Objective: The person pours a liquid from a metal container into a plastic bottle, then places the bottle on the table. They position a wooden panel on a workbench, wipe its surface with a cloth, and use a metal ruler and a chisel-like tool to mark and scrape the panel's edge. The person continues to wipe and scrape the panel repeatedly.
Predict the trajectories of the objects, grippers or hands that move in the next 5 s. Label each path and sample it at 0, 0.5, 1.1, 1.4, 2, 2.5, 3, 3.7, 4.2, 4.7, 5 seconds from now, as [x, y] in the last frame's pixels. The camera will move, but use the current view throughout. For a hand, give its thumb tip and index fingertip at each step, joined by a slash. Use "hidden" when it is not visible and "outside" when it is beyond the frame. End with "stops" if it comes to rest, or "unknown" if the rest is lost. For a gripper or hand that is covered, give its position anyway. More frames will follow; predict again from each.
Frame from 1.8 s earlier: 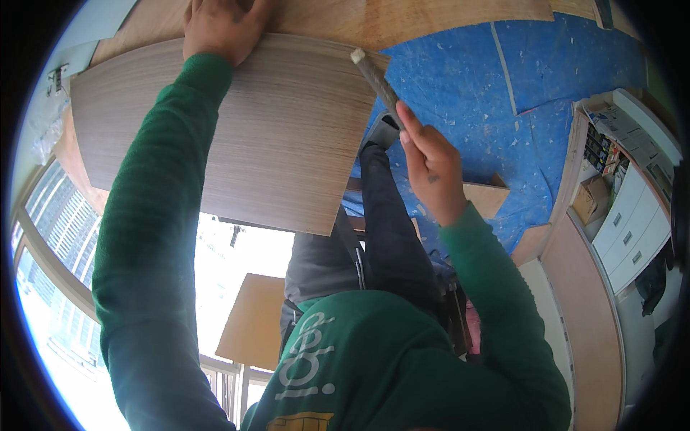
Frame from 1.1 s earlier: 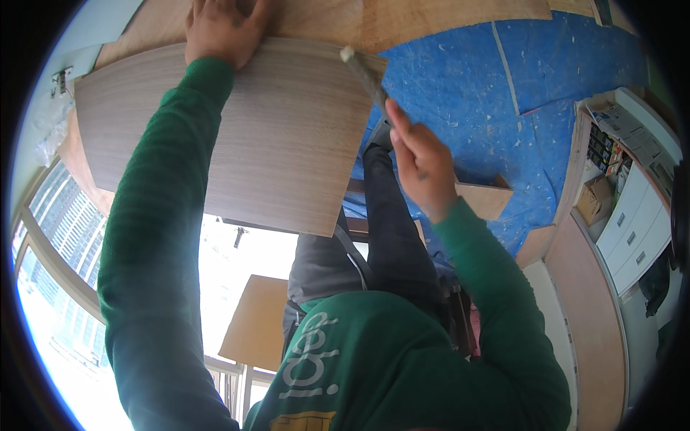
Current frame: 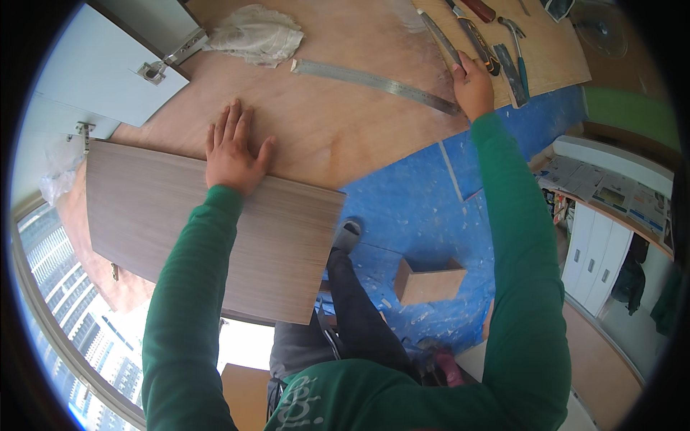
long metal file with black handle: [453, 54] [447, 39] [481, 114] [481, 114] [481, 114] [481, 114] [481, 114] [481, 114] [481, 114] [481, 114] hidden
crumpled off-white cloth: [257, 36] [257, 36] [300, 202] [325, 274] [344, 208] [342, 211] [340, 217] [326, 149] [208, 120] stops
steel ruler with taped tip: [379, 83] [379, 83] [379, 83] [379, 83] [379, 83] [379, 83] [379, 83] [379, 83] [385, 82] [353, 207] [335, 280]
right hand: [454, 65]/[455, 51] [433, 36]/[435, 25] [311, 74]/[326, 61] [324, 290]/[337, 280] [345, 201]/[341, 203] [346, 200]/[340, 198] [349, 205]/[339, 203] [324, 142]/[330, 134] [361, 86]/[364, 75] [369, 123]/[372, 117] [326, 286]/[340, 280]

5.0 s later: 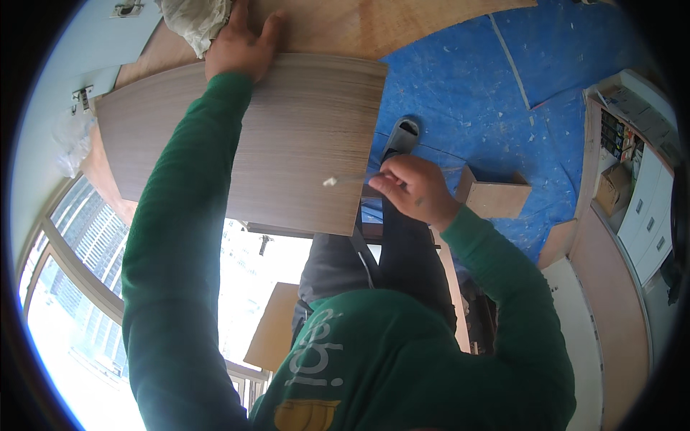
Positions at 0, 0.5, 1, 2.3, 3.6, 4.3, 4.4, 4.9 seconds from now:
steel ruler with taped tip: [386, 180] [393, 115] [421, 99] [389, 161] [409, 80] [410, 60] [409, 47] [395, 102]
right hand: [370, 185]/[389, 178] [369, 130]/[394, 127] [401, 100]/[399, 100] [382, 169]/[376, 156] [378, 86]/[417, 93] [385, 66]/[403, 82] [392, 51]/[398, 66] [386, 106]/[385, 105]

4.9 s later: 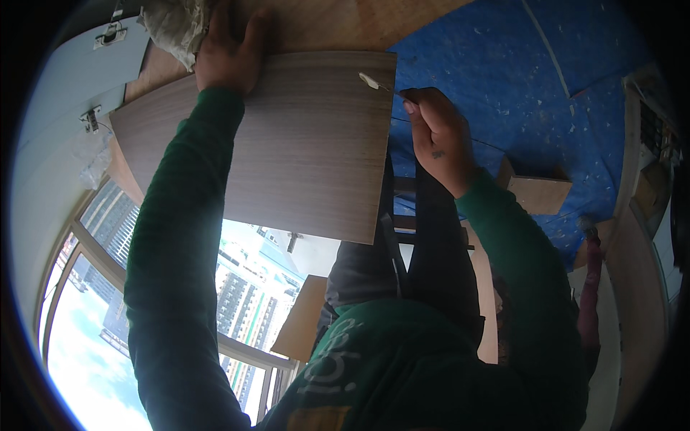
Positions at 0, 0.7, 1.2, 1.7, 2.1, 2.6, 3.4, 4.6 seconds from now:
steel ruler with taped tip: [414, 100] [410, 106] [421, 130] [407, 182] [416, 145] [432, 82] [408, 162] [401, 237]
right hand: [407, 103]/[405, 101] [411, 102]/[403, 97] [418, 135]/[412, 124] [401, 187]/[392, 176] [427, 158]/[418, 146] [431, 103]/[428, 94] [414, 178]/[407, 161] [396, 245]/[386, 237]

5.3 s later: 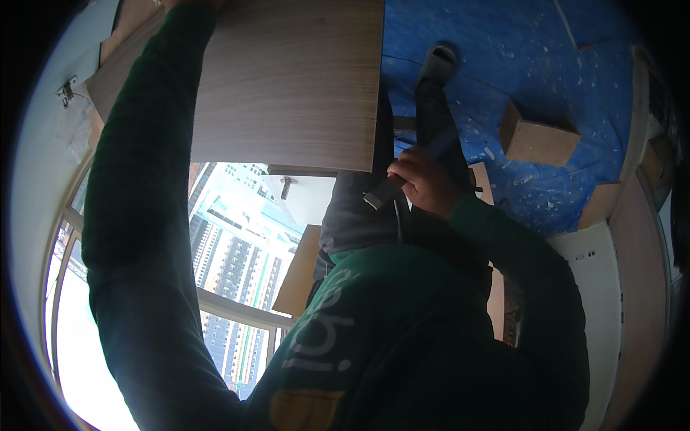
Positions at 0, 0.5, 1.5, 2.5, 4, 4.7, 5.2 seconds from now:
steel ruler with taped tip: [405, 175] [394, 165] hidden hidden hidden hidden hidden
dark gray sanding block: hidden hidden hidden hidden [383, 41] [385, 150] [368, 104]
right hand: [390, 180]/[392, 175] [370, 180]/[384, 170] unknown

